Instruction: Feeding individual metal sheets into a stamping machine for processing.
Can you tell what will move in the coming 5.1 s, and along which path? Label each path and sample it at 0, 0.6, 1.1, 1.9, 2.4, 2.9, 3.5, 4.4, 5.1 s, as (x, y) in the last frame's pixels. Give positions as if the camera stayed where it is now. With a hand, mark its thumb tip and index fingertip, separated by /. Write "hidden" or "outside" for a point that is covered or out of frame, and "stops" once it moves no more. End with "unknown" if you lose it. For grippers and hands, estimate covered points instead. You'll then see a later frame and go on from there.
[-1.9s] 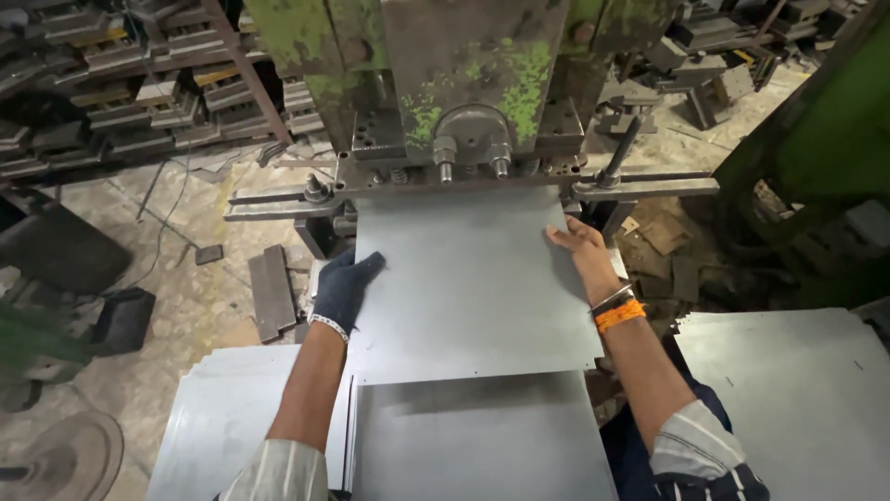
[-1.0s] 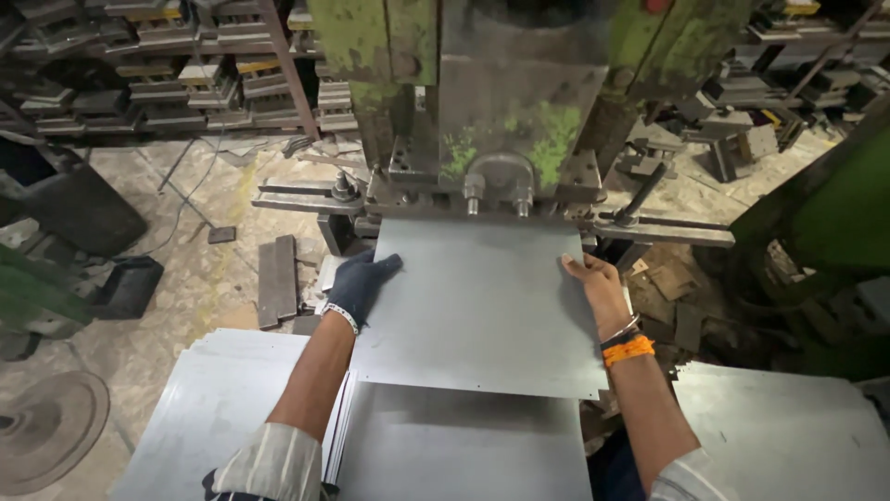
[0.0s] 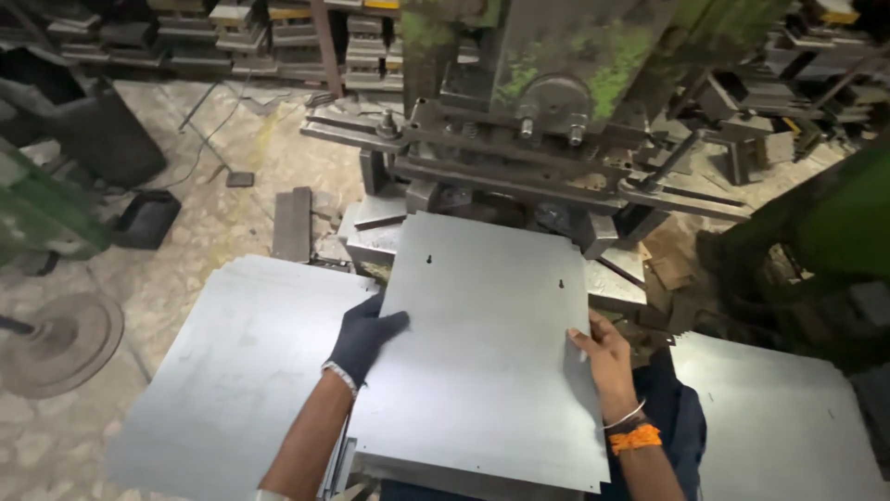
grey metal sheet: (484, 341) (493, 385) (493, 385) (493, 385) (493, 385) (493, 385) (493, 385) (493, 385) hidden
grey metal sheet: (243, 369) (243, 369) (265, 372) (378, 307) (503, 267) (514, 227) (509, 225) (507, 237) (499, 353)
left hand: (402, 323)/(398, 300) (316, 289)/(300, 270) (214, 313)/(182, 329) (281, 249)/(287, 248) (433, 248)/(419, 236) (446, 196)/(424, 197) (455, 195)/(425, 198) (461, 196)/(425, 195) (414, 318)/(399, 288)
right hand: (573, 336)/(579, 310) (351, 315)/(345, 299) (330, 337)/(327, 325) (473, 294)/(495, 277) (585, 263)/(589, 257) (585, 213)/(589, 210) (580, 214)/(584, 207) (584, 220)/(588, 208) (575, 346)/(594, 317)

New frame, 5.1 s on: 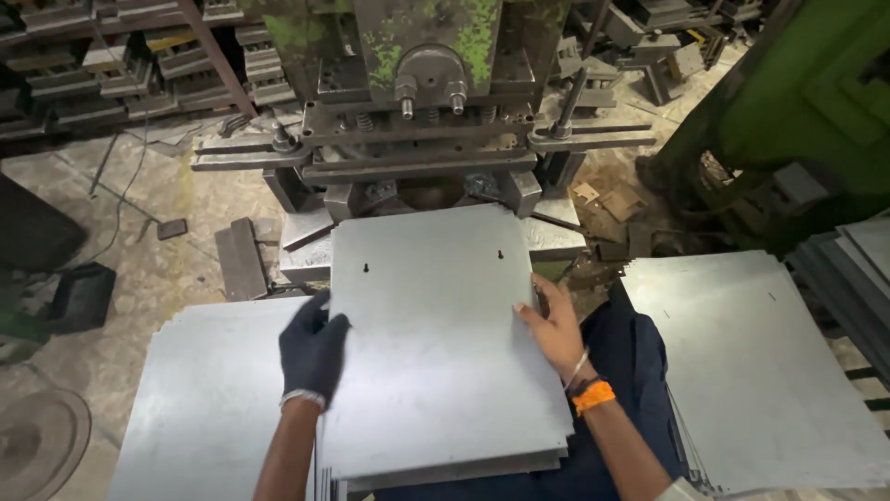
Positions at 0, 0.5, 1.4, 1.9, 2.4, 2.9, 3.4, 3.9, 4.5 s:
bundle of punched metal sheets: hidden hidden hidden (451, 340) (457, 346) (479, 357) (485, 332) (489, 320) (559, 306)
left hand: (346, 321)/(328, 295) (387, 275)/(339, 251) (382, 300)/(328, 264) (416, 287)/(350, 255) (420, 290)/(361, 250) (448, 287)/(406, 244) (410, 281)/(394, 283) (398, 272)/(390, 280) (515, 215)/(473, 218)
right hand: (514, 310)/(528, 277) (505, 289)/(529, 269) (517, 268)/(532, 259) (523, 277)/(526, 265) (534, 276)/(534, 264) (575, 299)/(581, 286) (567, 266)/(576, 244) (566, 278)/(559, 284) (651, 281)/(662, 284)

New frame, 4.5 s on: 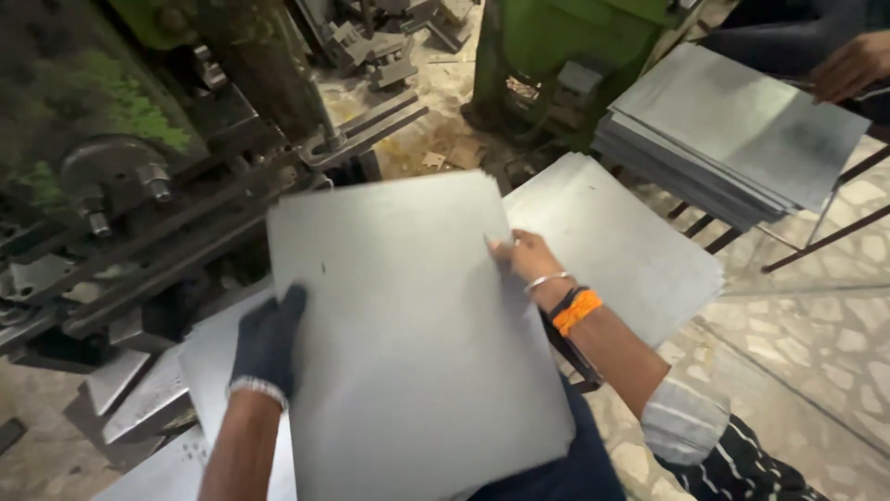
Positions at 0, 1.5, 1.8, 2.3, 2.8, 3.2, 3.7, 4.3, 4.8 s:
bundle of punched metal sheets: (414, 334) (608, 246) (598, 255) stops
bundle of punched metal sheets: (222, 362) (222, 362) (222, 362) (348, 420) (341, 415) (341, 416) (341, 427) (344, 431) (342, 419)
left hand: (318, 279)/(294, 298) (563, 255)/(535, 261) (460, 241)/(453, 239) (271, 385)/(202, 395) (263, 394)/(238, 402) (256, 394)/(229, 403) (289, 392)/(219, 408) (308, 380)/(231, 387) (293, 387)/(221, 393)
right hand: (495, 244)/(511, 237) (588, 229)/(594, 219) (470, 264)/(468, 243) (401, 302)/(408, 276) (397, 324)/(400, 302) (401, 324)/(407, 306) (403, 305)/(407, 284) (424, 305)/(418, 283) (400, 317)/(398, 290)

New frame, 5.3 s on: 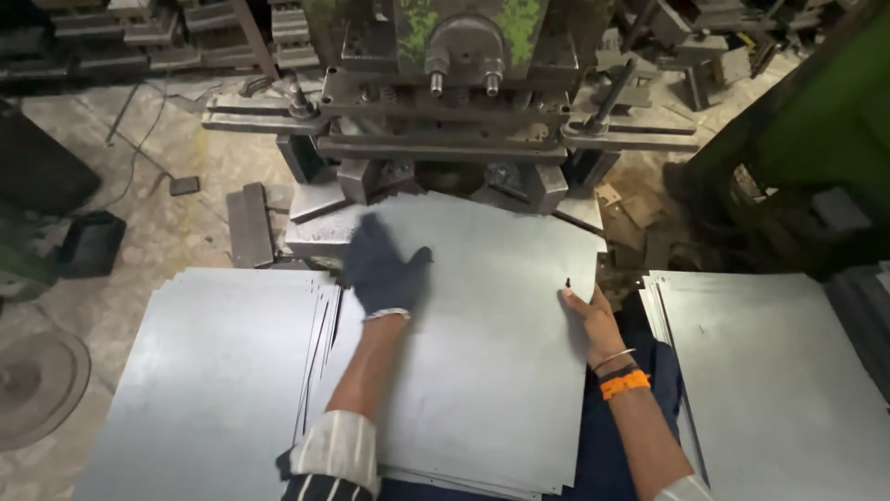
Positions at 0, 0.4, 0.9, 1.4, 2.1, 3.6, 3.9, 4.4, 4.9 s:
bundle of punched metal sheets: (470, 338) (452, 344) (466, 344) (469, 343) (463, 348) (417, 331) (417, 331) (455, 286) (752, 370)
left hand: (428, 250)/(369, 216) (401, 261)/(379, 226) (467, 235)/(437, 211) (469, 243)/(442, 213) (473, 254)/(464, 220) (357, 266)/(337, 269) (355, 269)/(337, 279) (369, 214)/(359, 235) (633, 265)/(586, 269)
right hand: (564, 292)/(576, 276) (531, 301)/(550, 274) (555, 297)/(565, 275) (549, 302)/(563, 274) (556, 288)/(569, 277) (547, 272)/(546, 273) (519, 299)/(524, 300) (575, 237)/(583, 239) (835, 304)/(850, 310)

